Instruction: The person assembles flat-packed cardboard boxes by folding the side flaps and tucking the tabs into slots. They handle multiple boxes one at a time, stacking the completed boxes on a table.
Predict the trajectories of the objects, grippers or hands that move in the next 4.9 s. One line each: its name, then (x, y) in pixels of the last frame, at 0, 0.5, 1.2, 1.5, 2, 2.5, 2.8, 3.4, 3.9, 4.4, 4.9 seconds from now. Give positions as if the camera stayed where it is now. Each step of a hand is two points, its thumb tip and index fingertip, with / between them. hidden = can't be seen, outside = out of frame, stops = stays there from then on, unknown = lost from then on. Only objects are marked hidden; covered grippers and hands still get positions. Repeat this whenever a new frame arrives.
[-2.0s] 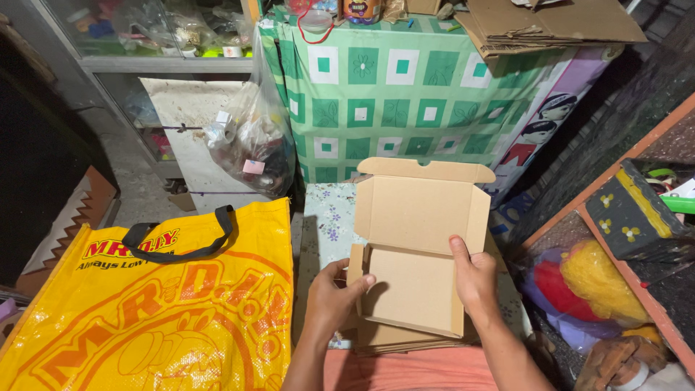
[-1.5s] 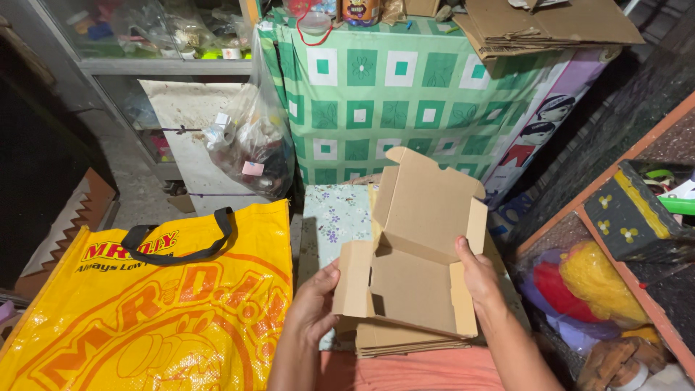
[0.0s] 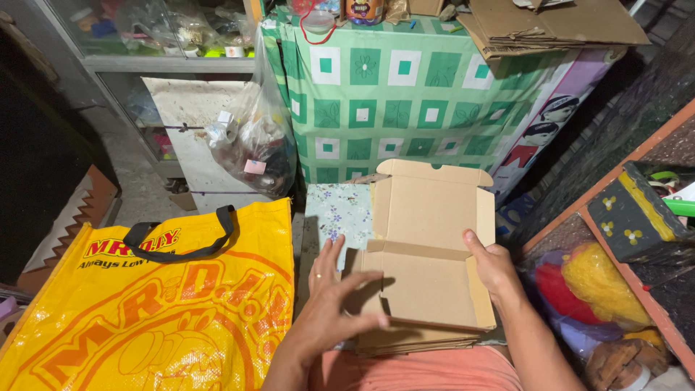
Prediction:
brown cardboard mailer box: (426, 250) (428, 239) (393, 275) (372, 267) (376, 268) (366, 268) (361, 263) (352, 257) (346, 248) (356, 261) (374, 274)
left hand: (380, 325)/(378, 276) (373, 305)/(354, 303) (354, 284)/(360, 296) (343, 275)/(339, 293) (343, 276)/(340, 294) (336, 275)/(335, 292) (324, 275)/(327, 291) (316, 274)/(322, 298) (309, 275)/(325, 283) (313, 272)/(327, 286) (322, 271)/(324, 291)
right hand: (467, 233)/(463, 255) (473, 231)/(465, 246) (430, 242)/(417, 258) (432, 257)/(430, 259) (433, 263)/(434, 266) (420, 283)/(432, 257) (437, 257)/(432, 256) (448, 250)/(446, 253) (451, 257)/(446, 254) (460, 231)/(467, 218) (431, 253)/(422, 254)

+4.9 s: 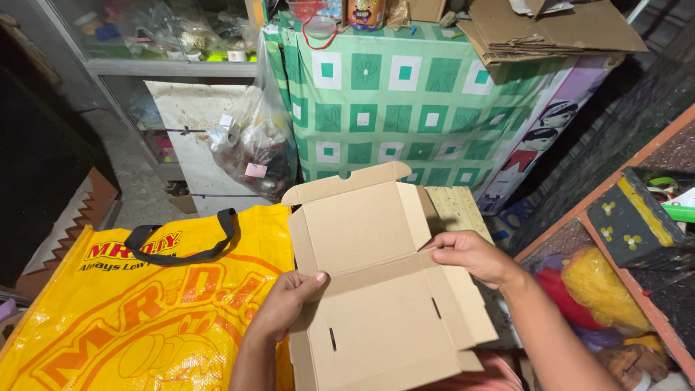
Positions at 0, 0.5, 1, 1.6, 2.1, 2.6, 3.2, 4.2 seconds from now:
brown cardboard mailer box: (375, 277) (384, 290) (389, 293) (391, 295) (394, 297) (403, 311) (423, 330) (407, 284)
left hand: (323, 274)/(325, 294) (332, 286)/(327, 306) (339, 290)/(343, 294) (342, 292)/(340, 297) (346, 293)/(345, 296) (346, 294)/(358, 284) (369, 325)/(379, 314) (366, 281)/(370, 278)
right hand: (431, 256)/(422, 257) (442, 258)/(429, 264) (436, 273)/(424, 270) (434, 281)/(423, 275) (437, 282)/(426, 274) (438, 280)/(432, 283) (440, 283)/(431, 285) (429, 276)/(422, 270)

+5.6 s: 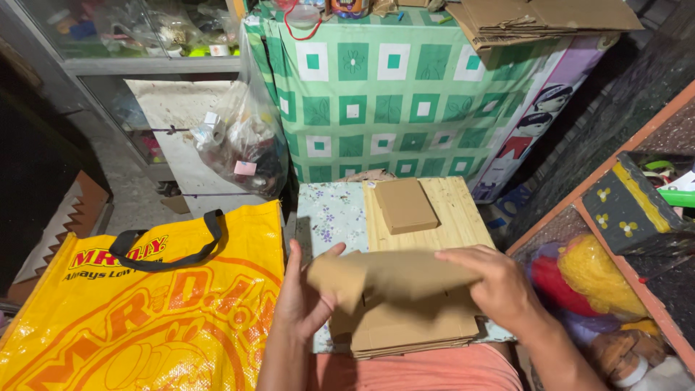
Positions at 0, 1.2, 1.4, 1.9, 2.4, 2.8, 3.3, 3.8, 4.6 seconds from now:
brown cardboard mailer box: (393, 277) (360, 226) (396, 239) (399, 290) (403, 305) (400, 310) stops
left hand: (297, 248)/(343, 249) (390, 281)/(383, 269) (337, 274)/(336, 269) (338, 304)/(335, 308) (344, 313)/(343, 313) (346, 319)/(308, 285) (416, 325)/(387, 283) (408, 300)/(385, 277) (377, 285)/(355, 265)
right hand: (478, 276)/(443, 252) (436, 257)/(429, 247) (468, 252)/(459, 235) (462, 282)/(457, 272) (464, 302)/(462, 296) (457, 307)/(472, 299) (457, 297)/(469, 267) (413, 289)/(408, 276) (416, 287)/(416, 268)

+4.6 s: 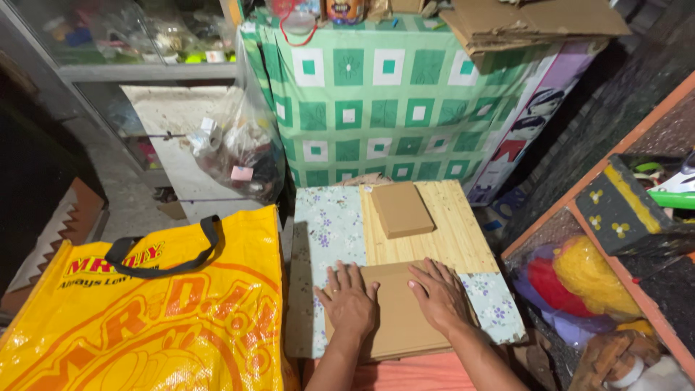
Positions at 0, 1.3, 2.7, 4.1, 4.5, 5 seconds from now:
brown cardboard mailer box: (402, 210) (364, 163) (374, 256) (347, 335) (348, 329) (374, 326)
left hand: (373, 283)/(351, 264) (406, 290)/(390, 274) (351, 274)/(339, 261) (368, 275)/(318, 255) (365, 276)/(315, 257) (401, 291)/(329, 250)
right hand: (412, 284)/(411, 265) (377, 233)/(405, 204) (435, 274)/(404, 267) (405, 308)/(404, 277) (406, 307)/(404, 275) (397, 281)/(402, 244)

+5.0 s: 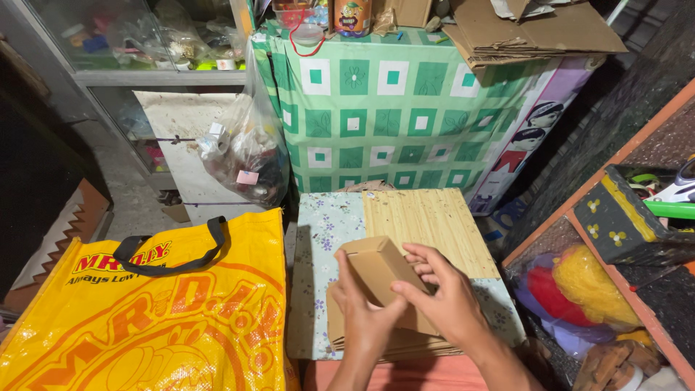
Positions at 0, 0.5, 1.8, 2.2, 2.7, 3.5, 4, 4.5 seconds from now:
brown cardboard mailer box: (384, 276) (413, 281) (401, 287) (410, 293) (409, 292) (397, 310) (389, 297) (404, 270)
left hand: (404, 293)/(334, 253) (408, 294)/(338, 252) (351, 272)/(352, 262) (352, 270)/(345, 261) (338, 275)/(352, 274) (326, 248)/(341, 249) (313, 240)/(329, 241) (359, 299)/(342, 281)
right hand: (400, 283)/(406, 248) (433, 231)/(428, 228) (452, 245)/(439, 245) (456, 243)/(445, 242) (455, 249)/(438, 246) (452, 232)/(437, 232) (440, 255)/(424, 255) (457, 237)/(444, 233)

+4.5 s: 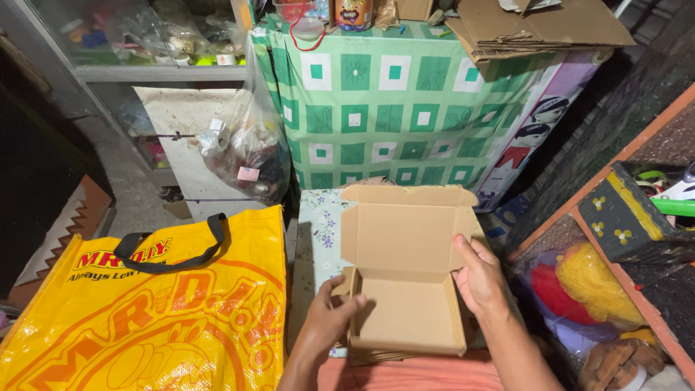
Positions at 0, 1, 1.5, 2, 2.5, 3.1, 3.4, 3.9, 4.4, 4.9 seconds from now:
brown cardboard mailer box: (405, 272) (400, 265) (399, 263) (409, 260) (415, 254) (415, 255) (397, 279) (370, 273) (371, 275) (363, 268)
left hand: (359, 301)/(342, 282) (356, 287)/(345, 282) (352, 288)/(346, 283) (357, 285)/(351, 278) (337, 287)/(332, 275) (335, 291)/(344, 281) (353, 299)/(339, 283) (329, 279)/(331, 292) (337, 281)/(333, 296) (319, 279)/(325, 286)
right hand: (459, 238)/(446, 234) (441, 256)/(433, 257) (441, 251)/(437, 255) (450, 249)/(442, 246) (460, 247)/(454, 242) (461, 250)/(450, 245) (443, 254)/(433, 256) (426, 259)/(419, 257) (425, 273)/(430, 278) (437, 263)/(433, 272)

